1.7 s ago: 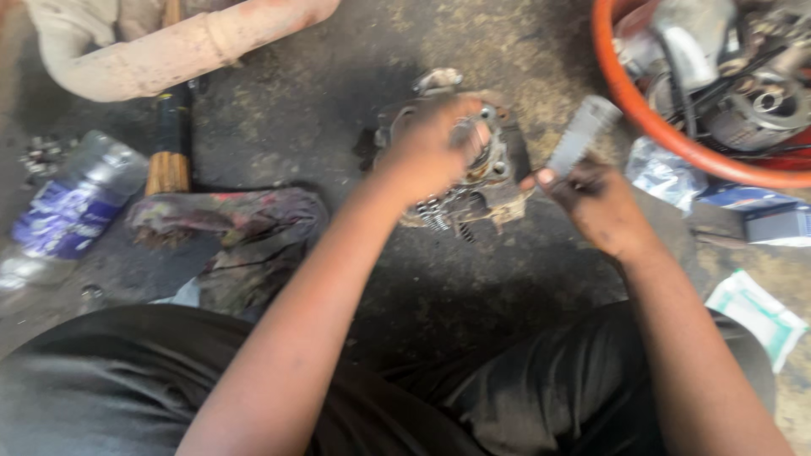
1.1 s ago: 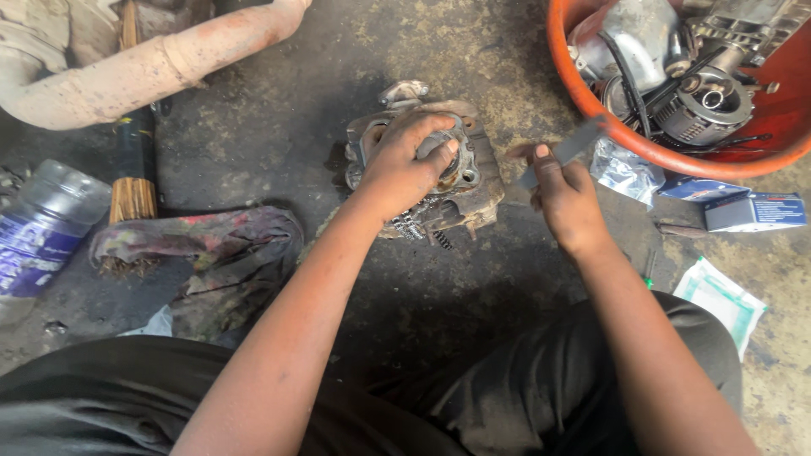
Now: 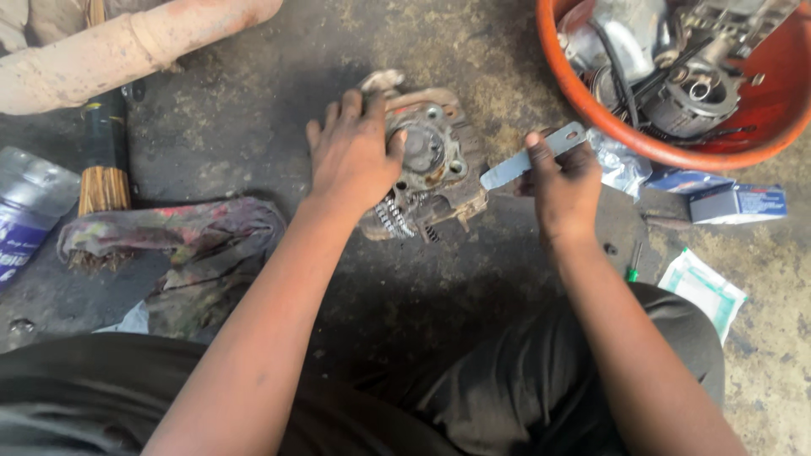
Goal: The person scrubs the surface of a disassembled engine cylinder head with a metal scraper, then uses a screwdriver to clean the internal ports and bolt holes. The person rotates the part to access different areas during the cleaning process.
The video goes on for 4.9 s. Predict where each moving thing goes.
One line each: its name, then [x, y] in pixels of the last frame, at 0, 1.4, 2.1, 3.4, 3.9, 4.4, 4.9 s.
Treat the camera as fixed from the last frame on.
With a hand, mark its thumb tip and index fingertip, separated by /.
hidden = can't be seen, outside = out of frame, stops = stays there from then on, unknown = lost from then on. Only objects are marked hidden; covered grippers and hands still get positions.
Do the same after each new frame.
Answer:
flat metal scraper blade: [533, 156] [531, 140] [512, 167] [501, 167] [499, 164] [565, 137] [584, 94]
left hand: [399, 141]/[378, 98] [398, 136]/[376, 89] [402, 139]/[378, 88] [404, 143]/[377, 90] [400, 143]/[376, 89] [409, 163]/[362, 91] [411, 120]/[377, 79]
right hand: [532, 138]/[539, 148] [517, 139]/[514, 142] [495, 164]/[498, 174] [485, 168]/[484, 190] [480, 165]/[482, 190] [564, 128]/[550, 143] [575, 88]/[571, 94]

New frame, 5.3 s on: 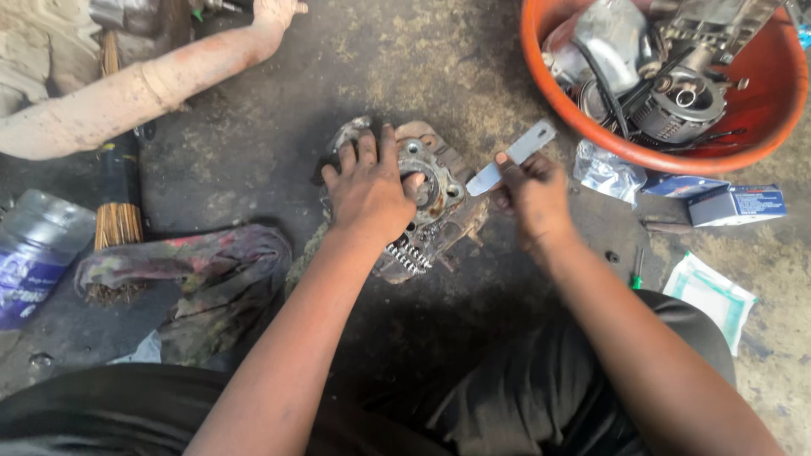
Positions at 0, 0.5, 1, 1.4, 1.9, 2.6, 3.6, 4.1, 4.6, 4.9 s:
flat metal scraper blade: [511, 157] [513, 154] [517, 137] [496, 152] [486, 148] [489, 134] [519, 102] [517, 99] [514, 104] [484, 131]
right hand: [499, 162]/[502, 167] [504, 162]/[511, 163] [507, 141]/[506, 144] [481, 153]/[486, 162] [473, 149]/[475, 164] [475, 137]/[483, 159] [510, 108]/[503, 118] [502, 104]/[501, 124] [505, 104]/[500, 121] [471, 132]/[483, 142]

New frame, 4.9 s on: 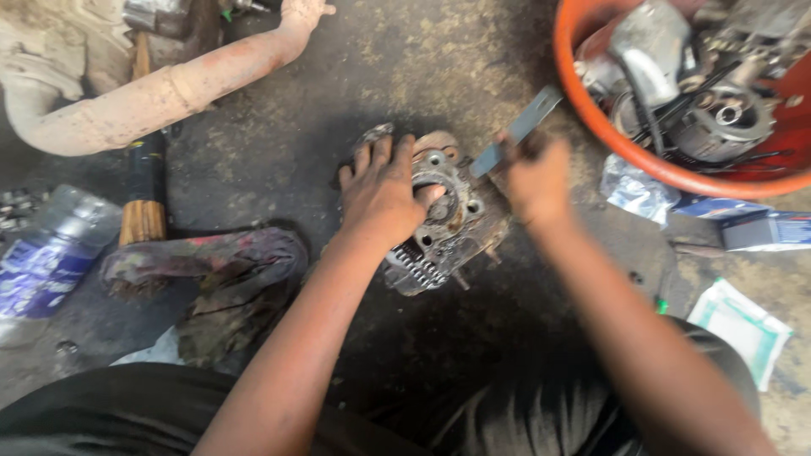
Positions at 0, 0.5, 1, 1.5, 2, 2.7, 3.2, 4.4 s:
flat metal scraper blade: [516, 132] [531, 113] [521, 99] [502, 161] [496, 161] [471, 126] [499, 130] [559, 112]
left hand: [439, 194]/[406, 137] [441, 192]/[408, 136] [443, 193]/[412, 138] [442, 194]/[411, 134] [441, 193]/[411, 134] [446, 193]/[414, 135] [447, 193]/[416, 136] [463, 217]/[415, 130]
right hand: [502, 133]/[514, 143] [525, 120]/[521, 117] [501, 114]/[501, 126] [481, 170]/[477, 168] [488, 173]/[473, 160] [474, 148]/[484, 143] [487, 148]/[491, 147] [538, 127]/[539, 126]

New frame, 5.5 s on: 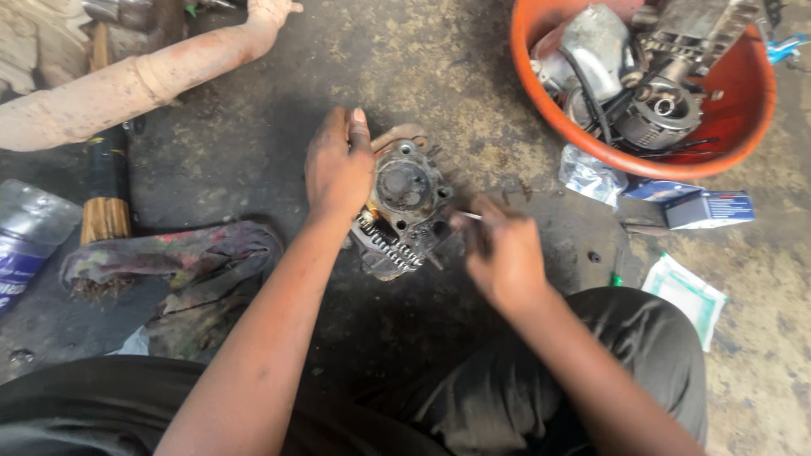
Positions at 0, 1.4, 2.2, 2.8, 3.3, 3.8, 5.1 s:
flat metal scraper blade: [469, 217] [502, 184] [512, 173] [511, 182] [509, 177] [504, 173] [498, 188]
left hand: [359, 113]/[354, 128] [372, 137]/[364, 131] [373, 148]/[364, 137] stops
right hand: [469, 228]/[462, 220] [483, 183]/[490, 173] [496, 173]/[502, 172] [499, 180]/[497, 178] [495, 179]/[501, 189] [489, 174]/[499, 188] [487, 195]/[487, 193]

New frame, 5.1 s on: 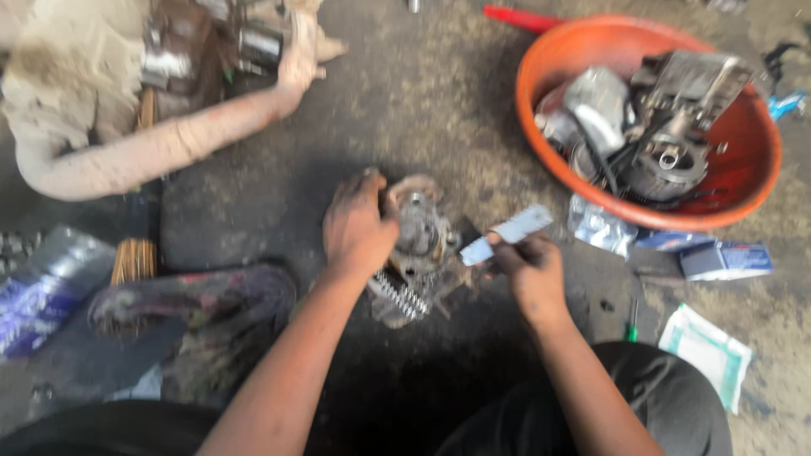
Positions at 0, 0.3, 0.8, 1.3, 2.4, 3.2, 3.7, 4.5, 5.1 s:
flat metal scraper blade: [506, 234] [517, 226] [530, 228] [525, 237] [525, 239] [473, 263] [497, 226] [463, 246] [459, 273]
left hand: [388, 198]/[381, 182] [389, 198]/[381, 182] [386, 200]/[379, 189] [385, 200]/[378, 189] [387, 201]/[378, 192] [388, 198]/[381, 184] [365, 177]/[368, 178] [345, 164]/[349, 173] [367, 185]/[361, 194]
right hand: [495, 240]/[495, 239] [502, 228]/[510, 231] [515, 224]/[521, 232] [512, 231]/[518, 235] [511, 231]/[515, 245] [465, 272]/[465, 267] [488, 227]/[496, 233] [455, 238]/[469, 245] [458, 277]/[449, 277]

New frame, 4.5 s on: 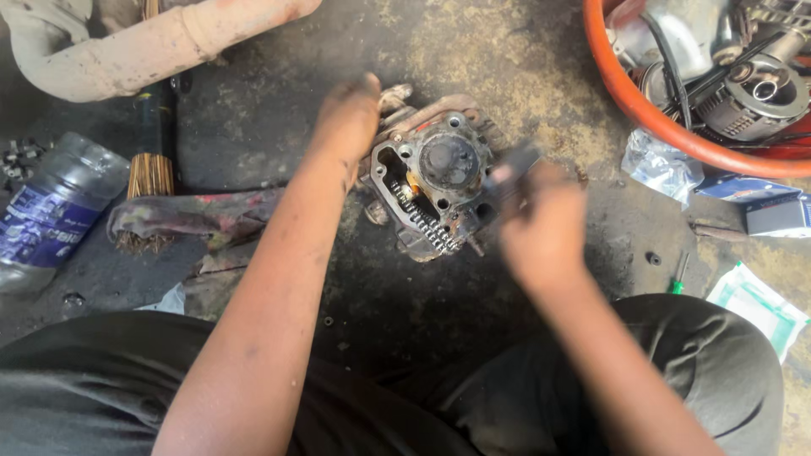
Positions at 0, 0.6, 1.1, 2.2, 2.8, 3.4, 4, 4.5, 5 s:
flat metal scraper blade: [507, 177] [500, 208] [520, 166] [533, 159] [506, 187] [498, 171] [491, 181] [500, 174] [593, 133]
left hand: [370, 73]/[374, 86] [395, 101]/[387, 112] [397, 105]/[388, 116] [398, 109]/[385, 113] [401, 108]/[385, 110] [399, 110]/[385, 113] [405, 113]/[392, 114] [405, 108]/[392, 110] [402, 118]/[386, 109]
right hand: [499, 167]/[514, 177] [499, 213]/[489, 212] [504, 164]/[513, 175] [516, 160]/[524, 171] [493, 194]/[516, 214] [496, 175]/[504, 187] [491, 187]/[489, 180] [494, 195]/[494, 194] [575, 149]/[569, 163]

